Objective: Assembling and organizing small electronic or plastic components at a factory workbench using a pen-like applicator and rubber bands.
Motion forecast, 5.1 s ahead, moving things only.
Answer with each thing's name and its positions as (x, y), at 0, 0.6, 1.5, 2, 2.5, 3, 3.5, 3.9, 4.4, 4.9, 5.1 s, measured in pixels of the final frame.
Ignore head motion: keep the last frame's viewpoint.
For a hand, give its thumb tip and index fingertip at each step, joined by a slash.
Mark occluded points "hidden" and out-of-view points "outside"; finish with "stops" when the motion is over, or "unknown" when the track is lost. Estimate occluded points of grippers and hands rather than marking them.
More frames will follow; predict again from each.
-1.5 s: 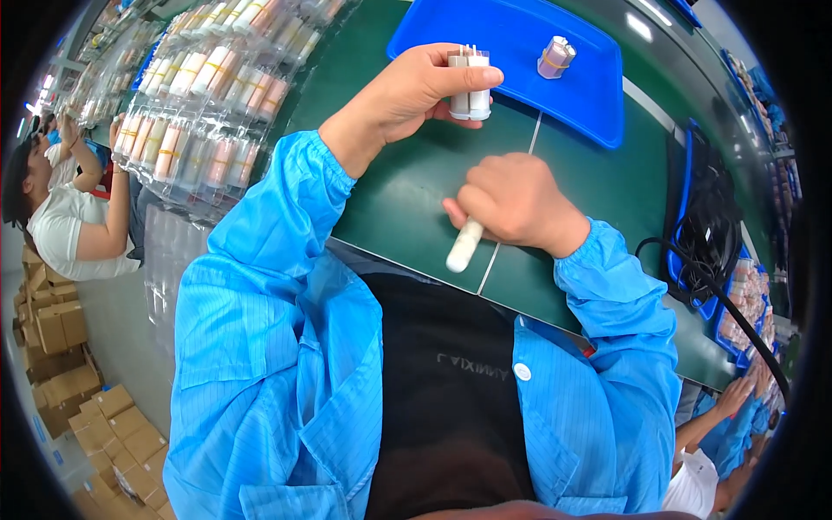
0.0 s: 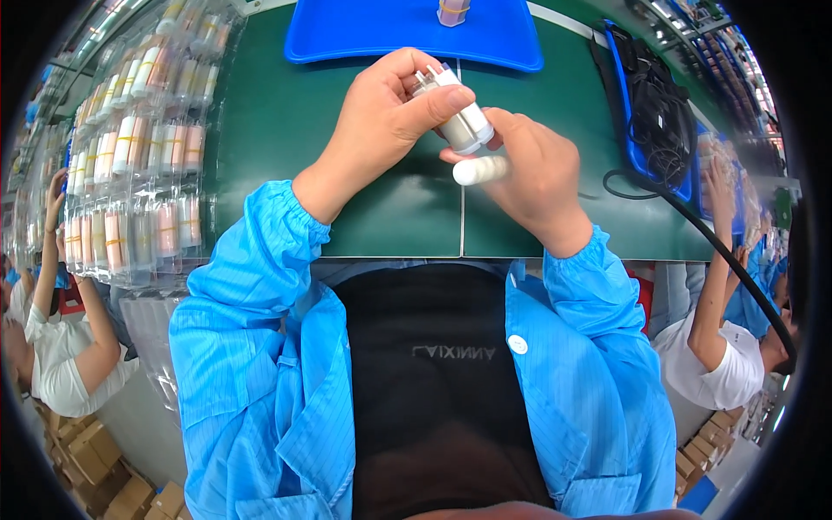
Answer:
pen-like applicator tool with white handle: (491, 168) (498, 183) (498, 180) (519, 183) (703, 270) (710, 255) (671, 301) (573, 112) (532, 48) (511, 62) (524, 52)
rubber-banded bundle of white and grey tubes: (456, 110) (446, 113) (443, 105) (479, 120) (698, 248) (709, 233) (710, 243) stops
rubber-banded bundle of pink and white tubes: (452, 10) (452, 10) (452, 10) (452, 10) (452, 10) (452, 10) (452, 10) outside (446, 106) stops
left hand: (466, 91)/(450, 81) (454, 79)/(469, 77) (445, 74)/(455, 53) (451, 74)/(473, 61) (434, 100)/(441, 95) (412, 90)/(416, 88) (436, 67)/(438, 66) (459, 4)/outside (460, 132)/(449, 86) (466, 132)/(441, 92) (455, 127)/(451, 83)
right hand: (452, 154)/(482, 115) (461, 156)/(474, 128) (440, 163)/(471, 105) (488, 161)/(510, 112) (693, 256)/(696, 264) (708, 236)/(707, 241) (677, 280)/(660, 291) (520, 82)/(529, 80) (570, 28)/(550, 68) (477, 24)/(507, 74) (503, 9)/(525, 60)

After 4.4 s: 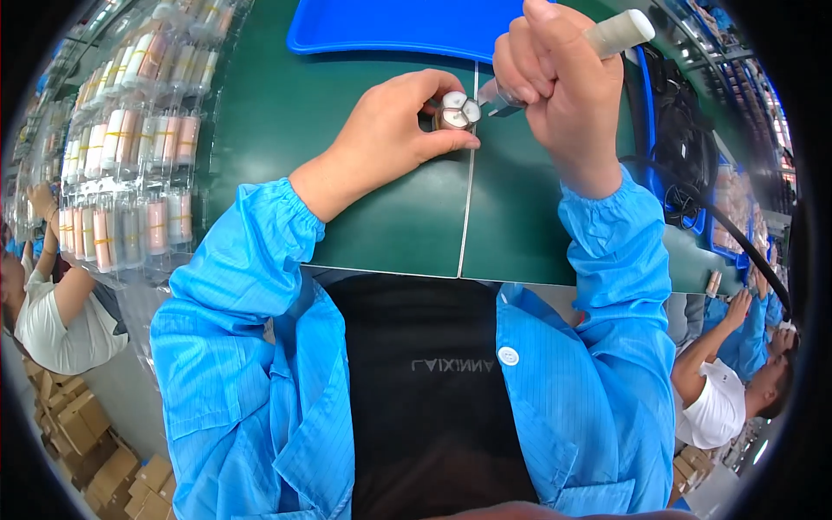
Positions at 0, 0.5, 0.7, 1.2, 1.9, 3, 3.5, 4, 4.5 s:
pen-like applicator tool with white handle: (562, 65) (534, 78) (551, 69) (540, 65) (575, 57) (570, 57) (533, 64) (539, 68) (623, 59)
left hand: (469, 143)/(461, 92) (475, 145)/(452, 98) (464, 138)/(464, 89) (459, 138)/(453, 98) (452, 135)/(460, 99) (464, 143)/(455, 93) (464, 143)/(458, 101) (464, 143)/(461, 101) (464, 125)/(461, 90)
right hand: (611, 49)/(579, 90) (500, 29)/(528, 91) (532, 14)/(551, 77) (559, 19)/(556, 80) outside/(570, 47) (609, 4)/(597, 60) (521, 15)/(538, 68) (527, 22)/(536, 69) (625, 7)/(612, 59)

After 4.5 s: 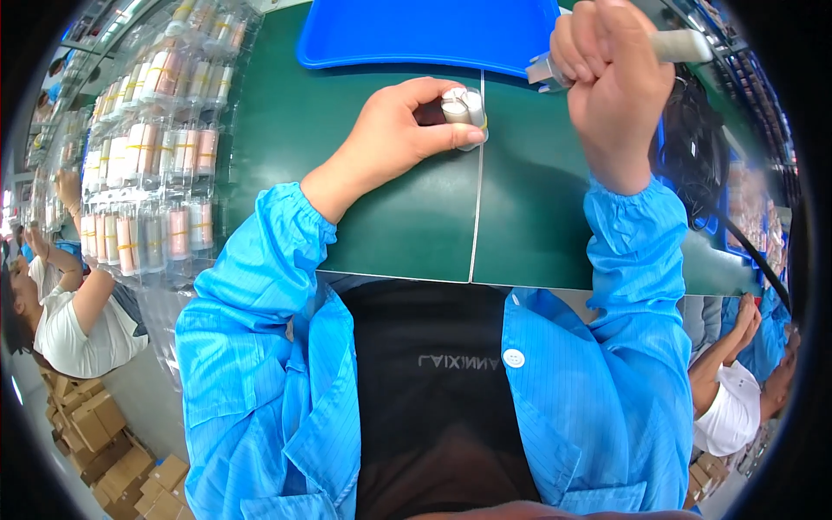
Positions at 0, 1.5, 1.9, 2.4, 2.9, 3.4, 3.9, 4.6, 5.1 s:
pen-like applicator tool with white handle: (616, 57) (464, 186) (458, 181) (464, 181) (590, 65) (539, 68) (524, 69) (471, 196) (470, 199)
rubber-banded bundle of pink and white tubes: (464, 114) (151, 136) (205, 70) (299, 47) (453, 122) (464, 123) (460, 124) (358, 87) (106, 22)
left hand: (471, 132)/(467, 97) (113, 149)/(179, 71) (160, 61)/(227, 26) (250, 28)/(337, 5) (453, 144)/(457, 99) (466, 148)/(461, 104) (466, 151)/(460, 104) (322, 72)/(378, 52) unknown
right hand: (613, 3)/(606, 58) (430, 192)/(455, 190) (424, 191)/(449, 187) (427, 191)/(455, 189) (588, 6)/(591, 59) (535, 31)/(540, 72) (491, 24)/(525, 78) (437, 199)/(462, 198) (435, 205)/(463, 205)

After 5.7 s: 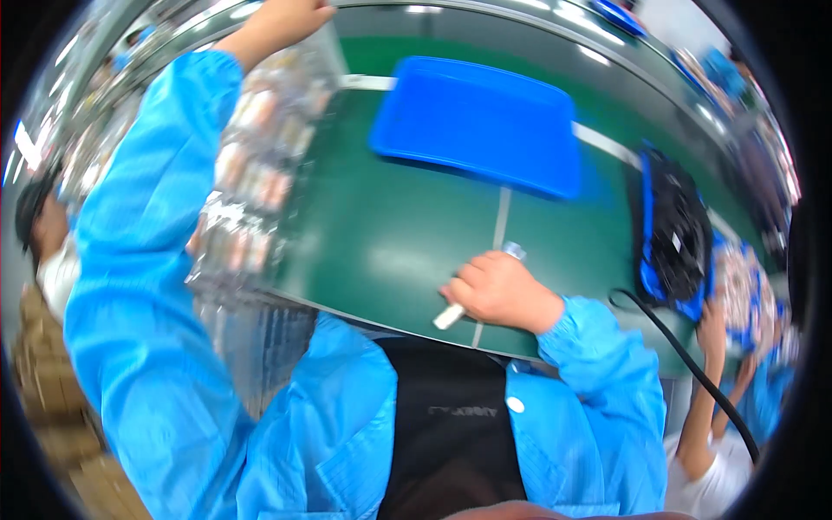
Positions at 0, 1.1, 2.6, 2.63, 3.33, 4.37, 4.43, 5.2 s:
pen-like applicator tool with white handle: (478, 286) (676, 374) (680, 381) (679, 383) (672, 399) (687, 397) (687, 397) (685, 206)
blue plastic tray: (477, 123) (477, 123) (690, 141) (690, 144) (707, 165) (718, 213) stops
blue tray full of tube bundles: (737, 289) (737, 289) (712, 295) (712, 297) (710, 304) (718, 292) (719, 291) (590, 122)
left hand: (310, 21)/(294, 25) (425, 142)/(424, 122) (694, 168)/(697, 172) (694, 168)/(697, 172) (712, 216)/(712, 219) (695, 227)/(695, 224) (692, 220)/(691, 215) (453, 75)/(460, 70)
right hand: (453, 294)/(468, 293) (692, 351)/(685, 346) (688, 364)/(684, 366) (688, 367)/(683, 368) (682, 383)/(681, 385) (695, 382)/(697, 376) (696, 381)/(699, 375) (664, 191)/(664, 198)

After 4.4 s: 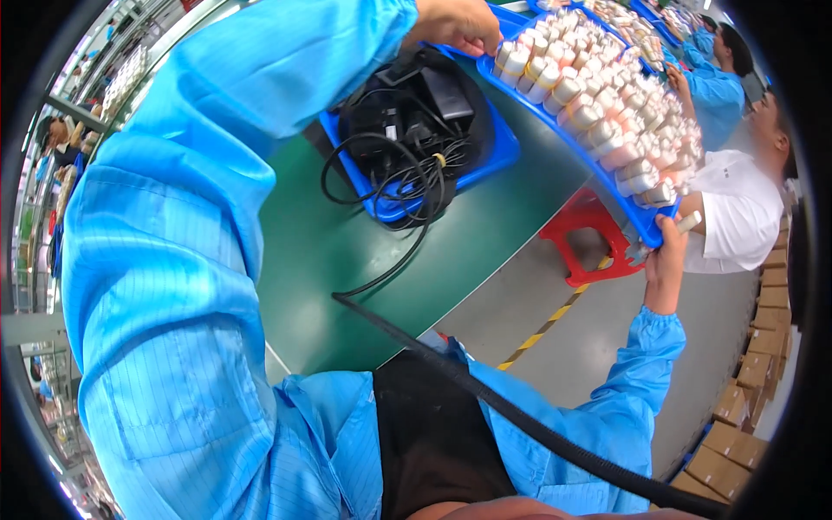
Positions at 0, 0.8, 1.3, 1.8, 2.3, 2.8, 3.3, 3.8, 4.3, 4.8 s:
pen-like applicator tool with white handle: (663, 238) (408, 100) (303, 240) (611, 332) (321, 322) (250, 384) (267, 390) (261, 407) (256, 402) (228, 392)
blue tray full of tube bundles: (598, 114) (195, 213) (202, 305) (197, 400) stops
rubber-banded bundle of pale tubes: hidden (185, 388) (185, 388) (185, 388) (182, 375) (164, 394) (275, 386) (278, 383) (275, 382) (268, 381)
left hand: (483, 62)/(479, 56) (127, 315)/(128, 296) (177, 366)/(170, 347) (162, 381)/(148, 366) (192, 368)/(160, 366) (175, 395)/(161, 392) (288, 398)/(261, 380) (297, 396)/(262, 380) (290, 394)/(263, 378) (286, 394)/(252, 374)
right hand: (660, 214)/(658, 200) (354, 128)/(373, 126) (287, 270)/(308, 254) (581, 293)/(581, 297) (261, 337)/(245, 244) (217, 376)/(247, 380) (232, 381)/(264, 382) (230, 404)/(260, 400) (228, 400)/(253, 398) (202, 394)/(231, 392)

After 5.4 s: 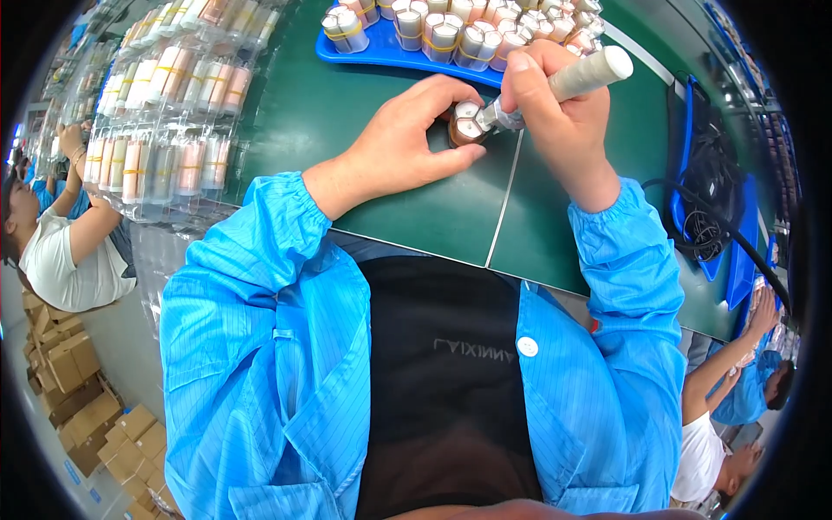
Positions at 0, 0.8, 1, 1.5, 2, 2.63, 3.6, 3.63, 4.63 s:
pen-like applicator tool with white handle: (554, 88) (572, 81) (561, 81) (617, 69) (551, 96) (471, 190) (455, 191) (450, 191) (597, 72)
rubber-banded bundle of pale tubes: (465, 123) (468, 121) (470, 125) (461, 105) (444, 83) (104, 19) hidden hidden hidden
rubber-banded bundle of pale tubes: hidden hidden hidden hidden hidden outside outside outside (446, 121)
left hand: (473, 144)/(478, 103) (474, 148)/(474, 98) (472, 148)/(477, 99) (458, 101)/(468, 83) (420, 62)/(456, 60) unknown
right hand: (515, 62)/(516, 98) (538, 45)/(534, 80) (525, 54)/(525, 92) (608, 27)/(594, 57) (490, 79)/(511, 106) (439, 165)/(475, 171) (426, 165)/(462, 168) (420, 167)/(456, 168) (570, 23)/(558, 63)

